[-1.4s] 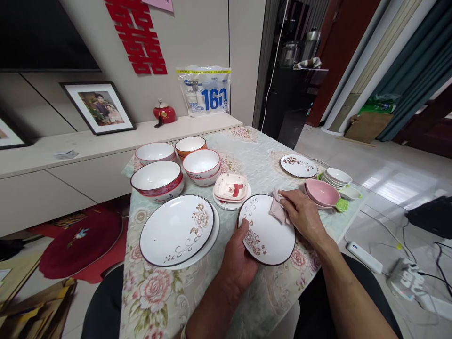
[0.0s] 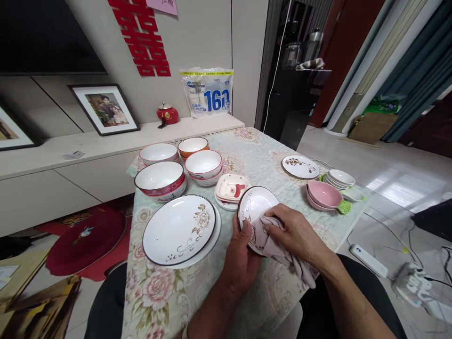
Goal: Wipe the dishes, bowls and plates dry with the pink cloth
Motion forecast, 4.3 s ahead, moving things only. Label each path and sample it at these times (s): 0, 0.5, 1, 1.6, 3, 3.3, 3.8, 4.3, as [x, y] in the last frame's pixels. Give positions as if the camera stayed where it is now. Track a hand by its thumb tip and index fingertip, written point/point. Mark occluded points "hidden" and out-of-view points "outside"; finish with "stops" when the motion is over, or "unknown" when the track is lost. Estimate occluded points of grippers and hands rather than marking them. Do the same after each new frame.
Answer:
white floral plate with dark rim: [262, 220] [271, 232] [269, 232] [273, 237] stops
pink cloth: [278, 249] [271, 247] [257, 220] [256, 217] [273, 225] [275, 246] [280, 255] [263, 213]
left hand: [249, 218]/[245, 204] [254, 219]/[260, 213] [252, 219]/[256, 212] [247, 217]/[265, 211] [247, 218]/[262, 211] [250, 220]/[259, 210] [248, 219]/[268, 217] [245, 217]/[259, 212]
right hand: [269, 222]/[265, 220] [265, 241]/[258, 246] [257, 228]/[245, 220] [256, 226]/[245, 222] [275, 215]/[269, 215] [269, 223]/[264, 224] [274, 255]/[270, 261] [268, 212]/[259, 209]

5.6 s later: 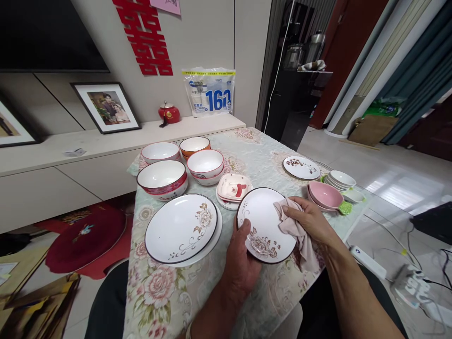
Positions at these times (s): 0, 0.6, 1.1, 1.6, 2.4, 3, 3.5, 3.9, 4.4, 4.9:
white floral plate with dark rim: [267, 225] [267, 228] [274, 237] [259, 222] [260, 222] [269, 238] [272, 240] [272, 240] [272, 241] [268, 239]
pink cloth: [298, 234] [299, 234] [302, 233] [296, 242] [294, 237] [290, 224] [256, 235] [268, 224] [255, 235] [294, 274]
left hand: [250, 217]/[249, 204] [256, 220]/[252, 214] [265, 228]/[264, 217] [254, 220]/[244, 208] [253, 221]/[243, 208] [255, 221]/[260, 218] [247, 217]/[264, 216] [242, 216]/[261, 215] stops
right hand: [281, 206]/[279, 206] [283, 208]/[280, 209] [284, 205]/[283, 201] [279, 213]/[276, 214] [278, 209]/[277, 212] [289, 197]/[282, 193] [254, 229]/[244, 228] [271, 216]/[262, 214] [258, 229]/[247, 229] [277, 233]/[273, 234]

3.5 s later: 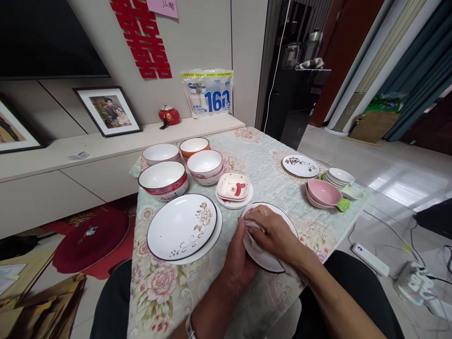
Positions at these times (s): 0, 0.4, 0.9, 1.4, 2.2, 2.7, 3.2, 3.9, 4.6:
white floral plate with dark rim: [270, 237] [270, 238] [271, 238] [267, 237] [264, 232] [265, 228] [269, 213] [276, 219] [271, 233]
pink cloth: [254, 233] [267, 222] [254, 233] [293, 271] [292, 236] [295, 234] [293, 224] [298, 210] [297, 210]
left hand: [245, 215]/[262, 214] [241, 215]/[260, 213] [243, 216]/[259, 213] [240, 217]/[259, 213] [236, 217]/[249, 212] [234, 215]/[249, 208] [236, 212]/[256, 207] [254, 223]/[264, 219] [265, 234]/[259, 211]
right hand: [253, 227]/[243, 226] [269, 214]/[260, 212] [256, 227]/[246, 227] [276, 230]/[272, 231] [285, 207]/[282, 201] [277, 208]/[277, 201] [288, 197]/[292, 187] [293, 206]/[299, 196] [307, 217]/[292, 211]

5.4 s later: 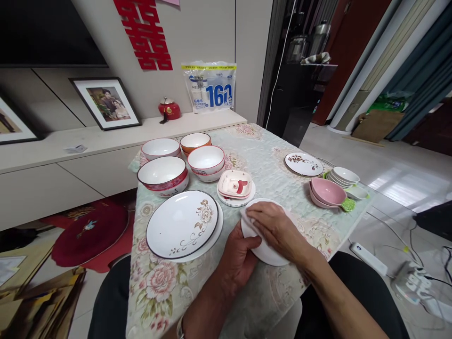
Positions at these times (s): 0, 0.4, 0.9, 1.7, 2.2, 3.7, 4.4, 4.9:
pink cloth: [250, 217] [251, 212] [271, 205] [287, 233] [265, 211] [258, 219] [261, 237] [300, 220]
left hand: [266, 243]/[260, 215] [268, 243]/[262, 214] [268, 242]/[261, 211] [235, 212]/[253, 220] [238, 213]/[257, 209] [248, 220]/[255, 210] [253, 221]/[257, 215] [245, 216]/[248, 205]
right hand: [255, 221]/[244, 215] [257, 215]/[248, 210] [271, 203]/[266, 200] [245, 244]/[244, 254] [267, 208]/[262, 208] [261, 226]/[254, 210] [264, 251]/[260, 226] [293, 190]/[286, 189]

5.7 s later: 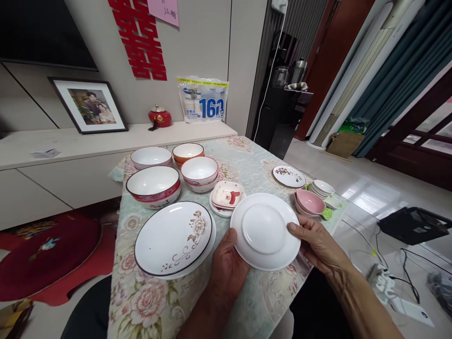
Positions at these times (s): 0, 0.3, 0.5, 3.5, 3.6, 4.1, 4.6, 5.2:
white floral plate with dark rim: [266, 231] [271, 213] [290, 166] [289, 175] stops
white floral plate with dark rim: [174, 238] [174, 238] [174, 238] [173, 239] [172, 240] [166, 251] [247, 243] [262, 243]
left hand: [236, 226]/[240, 213] [238, 226]/[247, 215] [261, 239]/[263, 235] [233, 213]/[234, 207] [228, 219]/[231, 213] unknown
right hand: [287, 225]/[279, 222] [292, 209]/[289, 209] [299, 168]/[304, 173] [199, 250]/[197, 254] [197, 252]/[195, 257] [198, 268]/[188, 265] [295, 297]/[269, 271] [297, 224]/[289, 220]

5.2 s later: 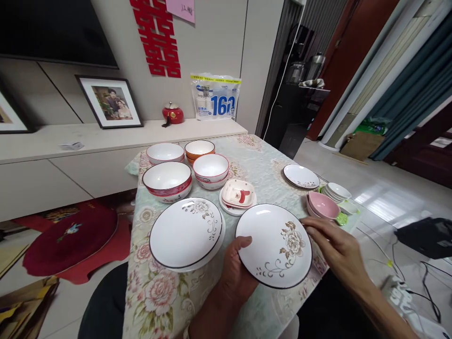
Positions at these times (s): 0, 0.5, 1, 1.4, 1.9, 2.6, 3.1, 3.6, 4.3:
pink cloth: hidden hidden [289, 232] [260, 252] [260, 248] [280, 268] [288, 250] [266, 251] [298, 274]
left hand: [251, 238]/[262, 225] [249, 234]/[256, 225] [260, 244]/[264, 236] [250, 225]/[264, 225] [241, 223]/[263, 221] [244, 224]/[267, 225] [261, 246]/[265, 236] [258, 230]/[264, 227] [246, 223]/[269, 223]
right hand: [312, 229]/[303, 223] [284, 217]/[279, 219] [290, 219]/[279, 215] [257, 241]/[246, 228] [260, 236]/[246, 221] [264, 249]/[244, 250] [282, 219]/[275, 219] [259, 233]/[247, 227] [283, 254]/[268, 259]

